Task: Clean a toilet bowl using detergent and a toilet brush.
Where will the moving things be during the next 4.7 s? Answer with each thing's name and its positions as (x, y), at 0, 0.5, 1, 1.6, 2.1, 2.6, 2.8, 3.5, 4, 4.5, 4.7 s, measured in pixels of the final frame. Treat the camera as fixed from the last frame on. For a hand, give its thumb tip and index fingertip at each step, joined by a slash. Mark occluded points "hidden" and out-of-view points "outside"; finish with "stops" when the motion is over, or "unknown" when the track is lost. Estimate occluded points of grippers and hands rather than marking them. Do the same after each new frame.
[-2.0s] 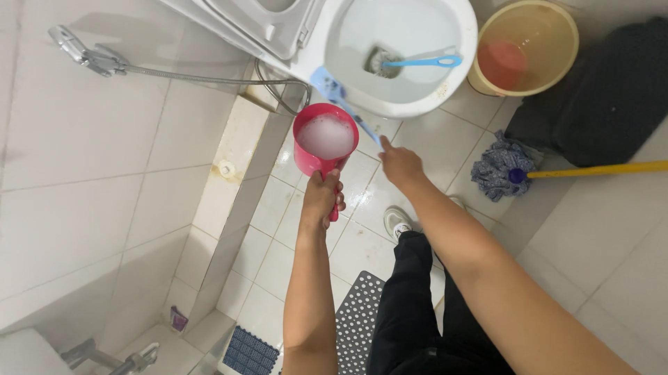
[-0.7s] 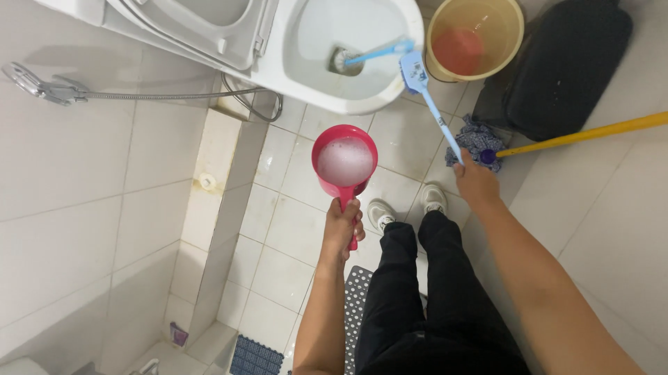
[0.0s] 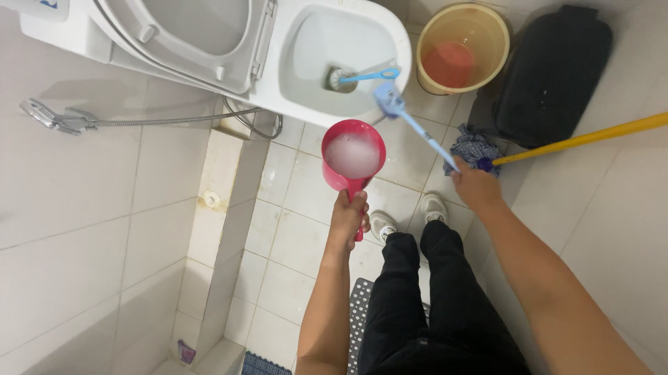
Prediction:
red plastic dipper: (353, 159) (361, 141) (356, 148) (331, 173) (320, 168) (335, 133) (344, 109) (350, 66) (339, 38) outside outside
light blue long-handled scrub brush with dark blue bristles: (417, 128) (410, 151) (404, 146) (395, 141) (473, 107) (438, 18) (456, 61) outside outside outside outside
left hand: (363, 191)/(360, 195) (374, 168)/(368, 171) (367, 179)/(362, 182) (341, 204)/(338, 207) (333, 198)/(331, 201) (349, 164)/(348, 169) (360, 139)/(357, 146) (370, 96)/(370, 104) (365, 68)/(362, 72) (355, 17)/(353, 24) (348, 3)/(345, 12)
right hand: (450, 175)/(452, 159) (440, 184)/(439, 166) (444, 182)/(444, 167) (431, 183)/(430, 168) (474, 164)/(495, 147) (475, 61)/(476, 40) (502, 106)/(502, 84) (441, 3)/outside (398, 6)/outside (418, 16)/(418, 1) (398, 18)/(398, 8)

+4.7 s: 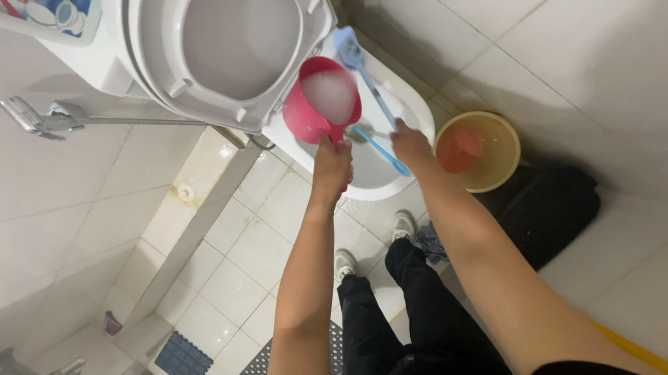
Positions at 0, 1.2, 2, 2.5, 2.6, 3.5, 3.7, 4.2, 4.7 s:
red plastic dipper: (325, 105) (339, 104) (311, 99) (292, 189) (274, 217) (266, 265) (258, 276) (253, 322) (286, 308)
light blue long-handled scrub brush with dark blue bristles: (371, 86) (436, 102) (377, 105) (415, 135) (420, 163) (402, 239) (398, 249) (411, 284) (471, 261)
left hand: (347, 142)/(342, 145) (351, 139)/(346, 142) (328, 127)/(328, 132) (304, 230)/(304, 229) (284, 254)/(283, 256) (276, 303)/(273, 302) (270, 318)/(268, 316) (263, 363)/(258, 366) (293, 344)/(289, 349)
right hand: (394, 135)/(397, 121) (443, 154)/(454, 127) (412, 162)/(404, 131) (434, 192)/(438, 160) (435, 214)/(439, 182) (399, 284)/(415, 259) (401, 288)/(418, 261) (392, 282)/(403, 265) (444, 279)/(448, 276)

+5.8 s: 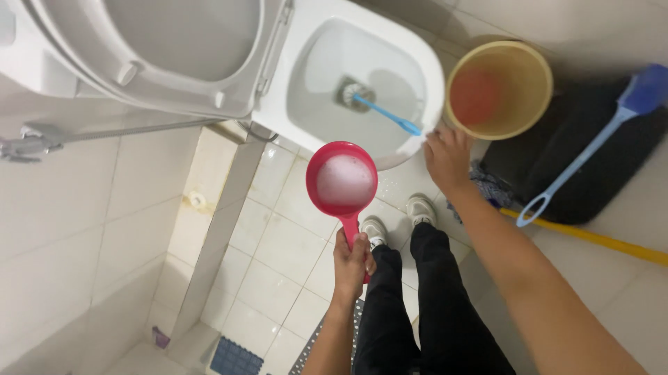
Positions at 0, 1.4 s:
red plastic dipper: (343, 186) (325, 202)
blue toilet brush with round white bristles: (383, 111) (381, 141)
left hand: (362, 232)/(360, 233) (340, 245)/(339, 238)
right hand: (424, 145)/(428, 137) (420, 179)/(417, 164)

